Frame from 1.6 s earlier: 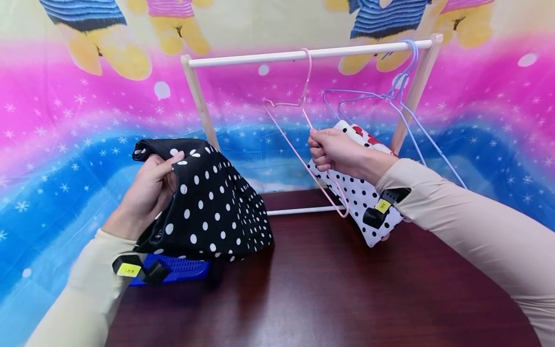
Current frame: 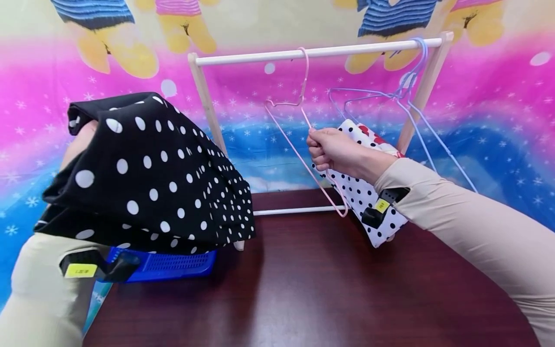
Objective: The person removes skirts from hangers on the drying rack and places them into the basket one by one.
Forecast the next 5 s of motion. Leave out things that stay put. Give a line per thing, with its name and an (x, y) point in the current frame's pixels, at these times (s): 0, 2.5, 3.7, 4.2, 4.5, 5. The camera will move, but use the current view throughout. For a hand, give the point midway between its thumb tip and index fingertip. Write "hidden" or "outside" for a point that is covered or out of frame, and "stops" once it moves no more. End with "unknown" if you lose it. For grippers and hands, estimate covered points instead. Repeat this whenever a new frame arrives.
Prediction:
black skirt with white polka dots: hidden (140, 137) (172, 138) (173, 138) (172, 136) (172, 147)
pink wire hanger: (305, 138) (286, 138) (281, 139) stops
right hand: (315, 137) (294, 138) (287, 138) stops

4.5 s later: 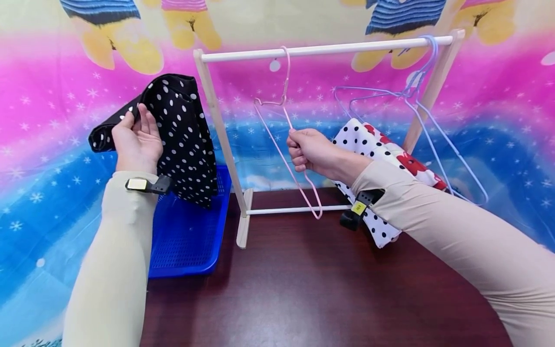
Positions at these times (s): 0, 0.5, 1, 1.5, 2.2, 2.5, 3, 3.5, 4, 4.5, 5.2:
black skirt with white polka dots: (176, 133) (176, 144) (168, 157) (159, 183) (173, 202) (177, 198) (180, 198) (181, 197) (182, 198) (176, 208) (172, 208)
pink wire hanger: (287, 138) (287, 138) (287, 138) (285, 137) (284, 138) (284, 138) (277, 139) (272, 139) stops
left hand: (132, 108) (137, 120) (128, 131) (115, 152) (143, 168) (152, 163) (163, 163) (167, 163) (168, 165) (179, 166) (194, 209)
right hand: (294, 137) (295, 137) (294, 137) (293, 138) (292, 138) (293, 138) (285, 139) (279, 139) stops

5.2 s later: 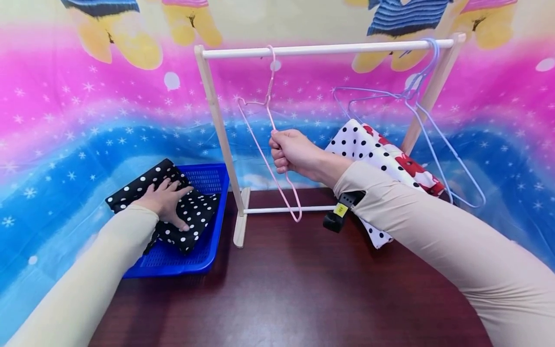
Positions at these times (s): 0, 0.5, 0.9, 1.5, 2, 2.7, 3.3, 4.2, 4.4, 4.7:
black skirt with white polka dots: (169, 206) (170, 208) (176, 218) (175, 219) (175, 218) (175, 217) (172, 218) (176, 231) stops
pink wire hanger: (270, 138) (267, 138) (260, 139) (251, 139) (237, 139) (221, 141) (219, 143) (221, 144) stops
left hand: (192, 207) (193, 219) (200, 221) (202, 222) (204, 223) (204, 223) (203, 221) (204, 198) (204, 195) (208, 192)
right hand: (277, 138) (274, 138) (268, 139) (254, 140) (237, 139) (216, 143) (210, 150) (221, 153) (228, 153) (241, 158)

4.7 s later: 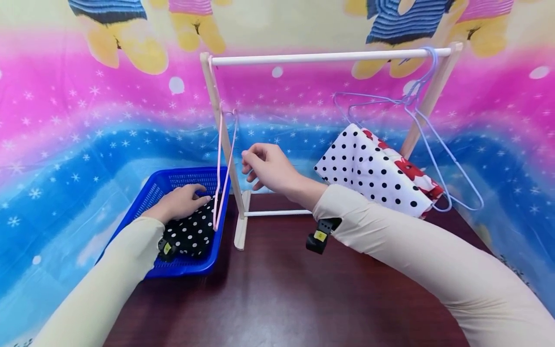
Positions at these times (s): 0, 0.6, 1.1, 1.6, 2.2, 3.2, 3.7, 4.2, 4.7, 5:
left hand: (210, 194) (220, 195) (230, 207) (252, 221) (267, 224) (284, 224) (289, 218) (294, 215) (301, 212) (308, 212)
right hand: (244, 159) (265, 173) (280, 189) (296, 202) (312, 207) (335, 210) (337, 207) (349, 195) (367, 176) (381, 168)

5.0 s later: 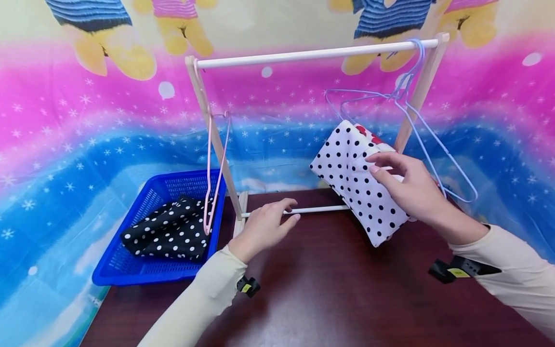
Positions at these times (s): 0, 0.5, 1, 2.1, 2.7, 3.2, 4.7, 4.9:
white skirt with black polka dots: (364, 179) (364, 179) (364, 179) (360, 181) (362, 183) (361, 184) (346, 186) (343, 186)
light blue wire hanger: (393, 113) (393, 113) (393, 113) (389, 115) (387, 115) (384, 116) (363, 118) (358, 118)
left hand: (302, 211) (314, 212) (319, 213) (337, 215) (345, 211) (345, 211) (332, 206) (329, 205)
right hand: (372, 164) (400, 146) (417, 142) (407, 147) (411, 147) (408, 147) (386, 147) (381, 148)

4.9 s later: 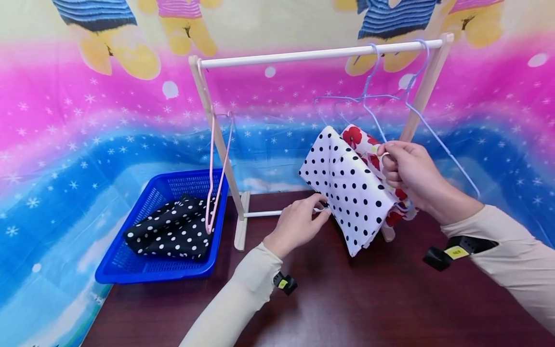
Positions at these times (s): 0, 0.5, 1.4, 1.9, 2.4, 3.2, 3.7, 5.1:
white skirt with black polka dots: (347, 186) (340, 186) (333, 187) (328, 187) (326, 187) (321, 186) (320, 186) (314, 190)
light blue wire hanger: (362, 118) (355, 118) (345, 118) (340, 118) (338, 119) (331, 120) stops
left hand: (332, 206) (327, 203) (317, 206) (313, 205) (313, 204) (317, 205) (316, 207) (289, 195)
right hand: (385, 148) (375, 149) (364, 150) (359, 150) (354, 151) (345, 152) (348, 152) (365, 145)

